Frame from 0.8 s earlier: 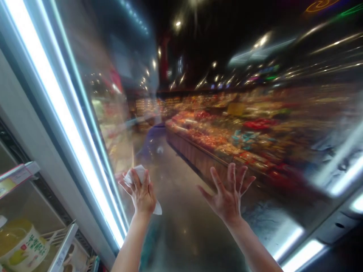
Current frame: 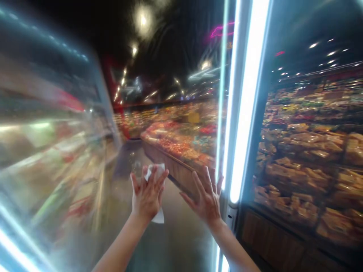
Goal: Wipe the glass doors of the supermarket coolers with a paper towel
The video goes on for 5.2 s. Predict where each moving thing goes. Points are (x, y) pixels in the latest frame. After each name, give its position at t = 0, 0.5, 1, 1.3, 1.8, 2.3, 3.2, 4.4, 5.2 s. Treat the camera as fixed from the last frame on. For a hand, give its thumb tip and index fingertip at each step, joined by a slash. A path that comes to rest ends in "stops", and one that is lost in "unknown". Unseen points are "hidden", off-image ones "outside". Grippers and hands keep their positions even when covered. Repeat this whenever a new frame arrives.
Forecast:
white paper towel: (154, 187) (198, 162) (143, 179) (92, 185) (59, 206) (46, 228) (122, 211) (131, 163) (161, 150)
left hand: (164, 182)/(170, 168) (203, 173)/(214, 158) (152, 182)/(154, 165) (108, 187)/(95, 171) (76, 203)/(61, 189) (66, 214)/(46, 204) (130, 201)/(127, 189) (141, 177)/(121, 156) (114, 185)/(65, 162)
right hand: (182, 187)/(195, 170) (202, 190)/(222, 177) (180, 181)/(190, 166) (153, 175)/(160, 157) (123, 192)/(126, 176) (97, 202)/(93, 186) (145, 196)/(146, 182) (135, 184)/(128, 171) (147, 155)/(143, 135)

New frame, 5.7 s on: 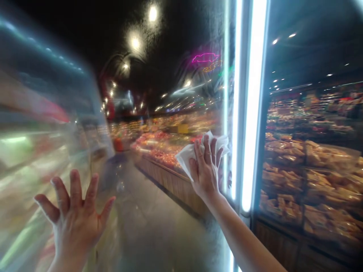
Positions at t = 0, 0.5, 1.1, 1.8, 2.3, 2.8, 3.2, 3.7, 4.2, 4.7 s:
white paper towel: (202, 155) (161, 194) (97, 178) (148, 191) (208, 161) (223, 179) (223, 167) (153, 218) (89, 211) (95, 198)
left hand: (113, 199)/(97, 177) (108, 208)/(91, 190) (74, 229)/(55, 212) (90, 234)/(69, 218) (146, 208)/(132, 190) (169, 207)/(163, 188) (161, 210)/(154, 192) (107, 229)/(90, 211) (54, 256)/(25, 241) (67, 249)/(41, 234)
right hand: (193, 165)/(194, 147) (152, 188)/(150, 171) (88, 198)/(81, 176) (142, 196)/(138, 180) (195, 174)/(202, 156) (214, 184)/(222, 168) (208, 179)/(220, 162) (145, 213)/(145, 196) (81, 222)/(72, 205) (88, 216)/(76, 199)

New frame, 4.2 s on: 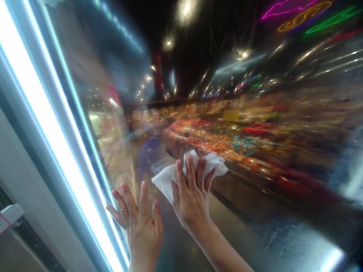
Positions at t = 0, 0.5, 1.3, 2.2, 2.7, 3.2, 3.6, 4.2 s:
white paper towel: (188, 174) (192, 163) (362, 147) outside (245, 157) (184, 131) (165, 128) (196, 105)
left hand: (153, 202)/(143, 185) (161, 200)/(153, 182) unknown
right hand: (174, 182)/(181, 165) (180, 179)/(185, 160) (319, 164)/outside (318, 141)/outside (229, 159)/(228, 136) (173, 139)/(163, 115) (154, 142)/(137, 123) (188, 121)/(174, 97)

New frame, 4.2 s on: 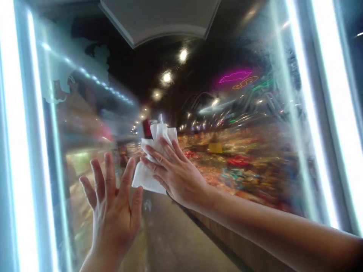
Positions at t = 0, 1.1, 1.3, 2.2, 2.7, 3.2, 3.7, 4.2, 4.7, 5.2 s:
white paper towel: (157, 157) (277, 132) (286, 121) (181, 144) (140, 170) (146, 175) (164, 169) (247, 207) (302, 215) (300, 177)
left hand: (134, 186)/(131, 158) (251, 157)/(268, 129) (243, 161)/(261, 133) unknown
right hand: (152, 170)/(139, 152) (265, 146)/(277, 121) (270, 145)/(280, 120) (169, 159)/(161, 136) (128, 183)/(118, 162) (131, 199)/(126, 175) (157, 191)/(152, 169) (235, 215)/(240, 194) (287, 222)/(299, 201) (277, 196)/(292, 175)

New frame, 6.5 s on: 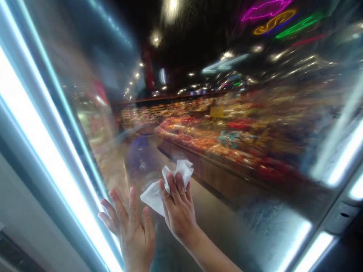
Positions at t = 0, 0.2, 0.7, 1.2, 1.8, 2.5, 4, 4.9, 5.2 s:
white paper towel: (168, 187) (182, 190) (252, 182) (297, 193) (310, 192) (245, 200) (245, 186) (307, 159) (304, 165)
left hand: (142, 209)/(131, 192) (149, 208)/(138, 192) (194, 212)/(200, 201) (241, 208)/(256, 196) (247, 204)/(264, 191) (191, 212)/(197, 201) (186, 206)/(186, 195) (243, 180)/(258, 164) (249, 176)/(263, 159)
right hand: (167, 199)/(159, 183) (180, 198)/(175, 183) (239, 197)/(249, 183) (283, 201)/(297, 187) (293, 198)/(315, 185) (231, 202)/(241, 191) (231, 189)/(242, 174) (287, 169)/(310, 152) (281, 167)/(307, 150)

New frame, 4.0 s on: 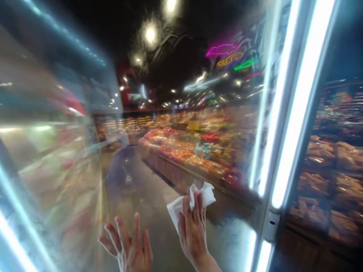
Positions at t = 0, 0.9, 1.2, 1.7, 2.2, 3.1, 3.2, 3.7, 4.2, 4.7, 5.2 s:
white paper towel: (191, 203) (239, 174) (237, 179) (207, 155) (155, 174) (110, 168) (113, 145) (178, 157) (241, 138) (263, 122) (222, 149)
left hand: (142, 229)/(135, 218) (194, 196)/(199, 181) (198, 192)/(202, 176) (164, 194)/(164, 178) (109, 213)/(98, 197) (87, 201)/(66, 184) (91, 195)/(72, 178) (144, 173)/(137, 152) (205, 161)/(210, 139) (214, 155)/(223, 133) (174, 164)/(176, 142)
right hand: (182, 206)/(186, 191) (228, 183)/(238, 169) (223, 181)/(235, 167) (196, 173)/(206, 157) (143, 192)/(143, 177) (107, 181)/(95, 160) (109, 172)/(98, 148) (169, 165)/(173, 143) (227, 151)/(242, 131) (246, 144)/(266, 121) (207, 159)/(219, 138)

